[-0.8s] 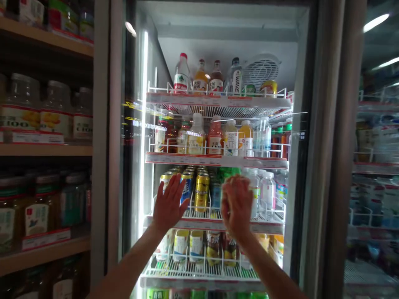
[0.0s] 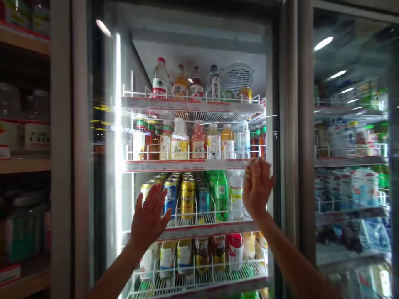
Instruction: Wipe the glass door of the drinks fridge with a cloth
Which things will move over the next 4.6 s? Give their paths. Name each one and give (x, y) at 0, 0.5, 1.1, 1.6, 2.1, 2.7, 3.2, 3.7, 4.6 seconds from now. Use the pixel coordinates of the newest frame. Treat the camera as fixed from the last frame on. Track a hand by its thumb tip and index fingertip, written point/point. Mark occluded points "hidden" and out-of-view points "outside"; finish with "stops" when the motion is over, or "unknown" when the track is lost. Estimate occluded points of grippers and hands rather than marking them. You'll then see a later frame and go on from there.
crumpled light-colored cloth: (257, 169) (210, 175) (265, 139) (227, 139) (243, 130) (220, 120) (187, 138) (242, 114) (246, 135)
left hand: (170, 207)/(168, 191) (170, 208)/(168, 192) (170, 209)/(167, 192) (171, 210)/(166, 191) (153, 166)/(142, 146) (144, 154)/(135, 135) stops
right hand: (247, 183)/(250, 168) (225, 178)/(218, 163) (248, 150)/(252, 136) (233, 145)/(229, 131) (235, 140)/(235, 125) (218, 130)/(216, 116) (197, 140)/(186, 129) (230, 128)/(227, 114) (238, 149)/(236, 133)

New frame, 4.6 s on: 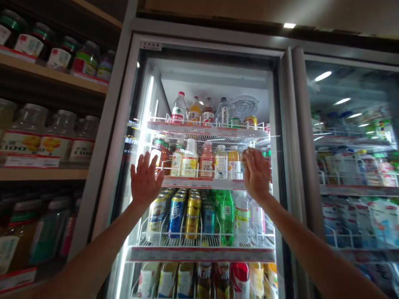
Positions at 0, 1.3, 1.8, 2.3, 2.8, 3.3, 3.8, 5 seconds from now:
crumpled light-colored cloth: (251, 158) (227, 180) (239, 174) (201, 200) (225, 189) (219, 179) (198, 203) (257, 213)
left hand: (163, 171)/(157, 155) (162, 184)/(157, 167) (161, 190)/(155, 172) (161, 190)/(155, 173) (159, 199)/(155, 181) (157, 204)/(153, 186) (157, 206)/(153, 189) (157, 207)/(152, 190)
right hand: (244, 170)/(242, 155) (227, 191)/(221, 179) (229, 190)/(229, 174) (214, 203)/(203, 191) (223, 205)/(215, 191) (217, 201)/(208, 187) (206, 207)/(192, 198) (256, 221)/(253, 208)

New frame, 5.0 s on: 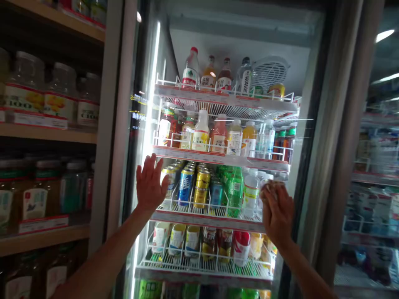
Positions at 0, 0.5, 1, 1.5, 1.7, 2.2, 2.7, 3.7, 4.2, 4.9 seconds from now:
crumpled light-colored cloth: (271, 191) (256, 178) (269, 174) (240, 175) (263, 169) (253, 171) (212, 175) (214, 161) (203, 165) (208, 156)
right hand: (268, 198)/(268, 185) (249, 190)/(248, 176) (258, 186)/(258, 172) (239, 187)/(237, 173) (250, 182)/(250, 168) (242, 185)/(240, 171) (217, 188)/(210, 175) (207, 179)/(202, 167) (198, 181)/(192, 170) (200, 176)/(194, 166)

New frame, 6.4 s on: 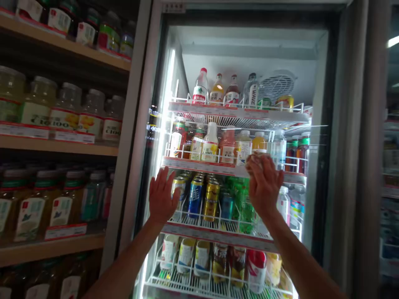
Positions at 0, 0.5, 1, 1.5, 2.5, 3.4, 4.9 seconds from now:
crumpled light-colored cloth: (257, 163) (263, 168) (258, 168) (238, 176) (299, 188) (257, 206) (219, 182)
right hand: (250, 176)/(247, 161) (254, 180)/(252, 165) (247, 184)/(243, 169) (243, 187)/(237, 173) (283, 202)/(285, 187) (265, 217)/(265, 202) (222, 193)/(214, 179)

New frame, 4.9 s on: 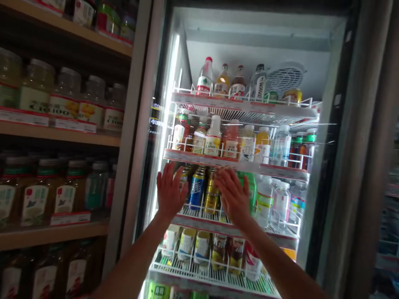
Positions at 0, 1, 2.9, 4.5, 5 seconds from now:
crumpled light-colored cloth: (222, 176) (213, 183) (285, 147) (186, 157) (206, 156)
left hand: (185, 183)/(182, 167) (185, 185)/(182, 169) (184, 184)/(182, 169) (207, 169)/(201, 157) (219, 175)/(215, 161)
right hand: (224, 187)/(218, 173) (212, 200)/(205, 189) (277, 159)/(277, 141) unknown

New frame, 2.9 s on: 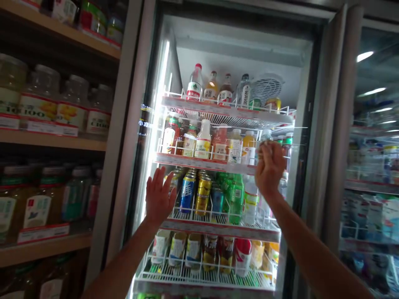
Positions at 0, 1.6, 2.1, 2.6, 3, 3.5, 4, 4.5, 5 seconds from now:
crumpled light-colored cloth: (267, 150) (177, 161) (197, 160) (206, 188) (180, 185) (186, 187) (209, 182) (199, 153) (209, 152)
left hand: (175, 188)/(174, 173) (198, 173)/(192, 161) (210, 178)/(205, 164) (210, 197)/(211, 182) (196, 197)/(196, 184) (197, 200)/(198, 186) (210, 191)/(215, 178) (216, 172)/(216, 158) (214, 163)/(215, 150)

